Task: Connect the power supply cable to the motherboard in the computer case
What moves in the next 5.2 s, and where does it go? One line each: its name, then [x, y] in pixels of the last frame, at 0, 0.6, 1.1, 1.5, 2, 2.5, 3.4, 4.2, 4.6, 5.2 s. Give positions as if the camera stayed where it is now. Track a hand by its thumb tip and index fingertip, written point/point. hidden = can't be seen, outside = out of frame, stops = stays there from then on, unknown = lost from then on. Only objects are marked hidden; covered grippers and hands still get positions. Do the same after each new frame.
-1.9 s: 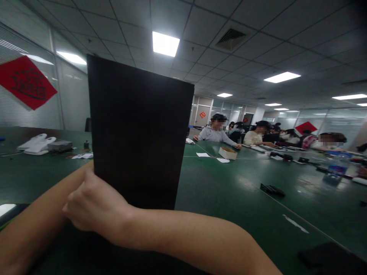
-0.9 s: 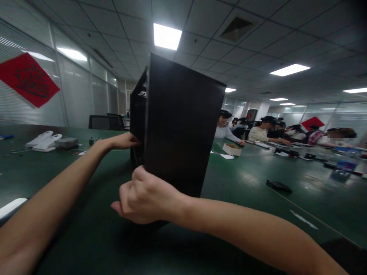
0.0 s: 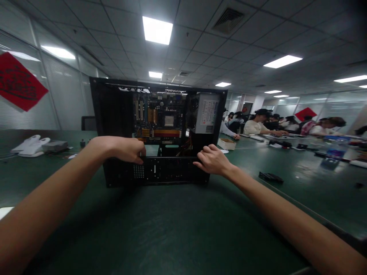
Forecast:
multicolored power supply cable bundle: [186, 147] [186, 147] [178, 149] [173, 151] [180, 137] [178, 138] [179, 132] [166, 145] [165, 149] [165, 150]
left hand: [140, 162]/[142, 160] [146, 167]/[145, 163] [142, 171]/[145, 168] [149, 160]/[152, 155] [156, 151]/[159, 156] [166, 135]/[160, 134] [166, 123]/[169, 113] unknown

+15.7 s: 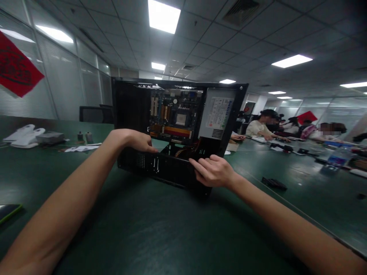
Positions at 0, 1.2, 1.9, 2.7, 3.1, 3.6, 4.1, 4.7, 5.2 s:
multicolored power supply cable bundle: [188, 151] [185, 148] [182, 145] [188, 148] [195, 146] [194, 142] [193, 136] [186, 135] [176, 145]
right hand: [194, 169]/[188, 160] [170, 163]/[167, 166] [182, 133]/[177, 123] [186, 131]/[180, 106] [200, 123]/[194, 99] [196, 128]/[186, 122] [199, 111]/[193, 108] [192, 120]/[179, 114] [187, 138]/[182, 137]

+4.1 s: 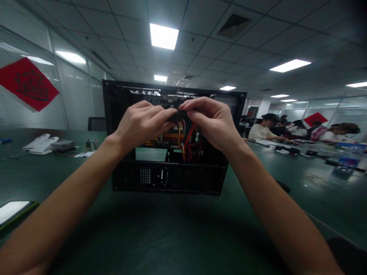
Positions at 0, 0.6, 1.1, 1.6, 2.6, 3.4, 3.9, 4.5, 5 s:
multicolored power supply cable bundle: [186, 136] [180, 136] [175, 148] [174, 154] stops
left hand: [172, 125]/[177, 114] [175, 122]/[180, 113] [173, 140]/[178, 141] [170, 149]/[172, 151] [169, 148]/[171, 149] [170, 148]/[171, 149] [169, 147]/[170, 149] [172, 146]/[169, 146] [172, 148]/[169, 148]
right hand: [186, 114]/[182, 111] [184, 122]/[173, 118] [184, 141]/[181, 141] [182, 152]/[182, 150] [183, 150]/[181, 149] [179, 148]/[175, 146] [179, 147]/[176, 146] [179, 148]/[177, 145] [184, 148]/[182, 150]

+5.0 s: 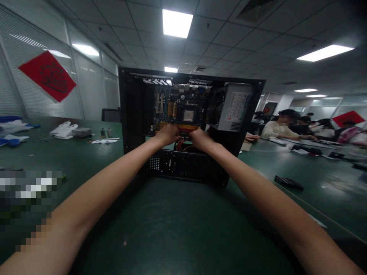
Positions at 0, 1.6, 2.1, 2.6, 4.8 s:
black computer case: [185, 126] [185, 126] [177, 122] [179, 124] [148, 120]
multicolored power supply cable bundle: [181, 143] [182, 143] [199, 147] [199, 147] hidden
left hand: [180, 138]/[177, 138] [180, 136]/[177, 139] [194, 146]/[186, 153] [182, 129]/[176, 142] unknown
right hand: [192, 139]/[189, 141] [190, 136]/[189, 138] [215, 155]/[221, 157] [210, 160]/[203, 153] [102, 171]/[103, 171]

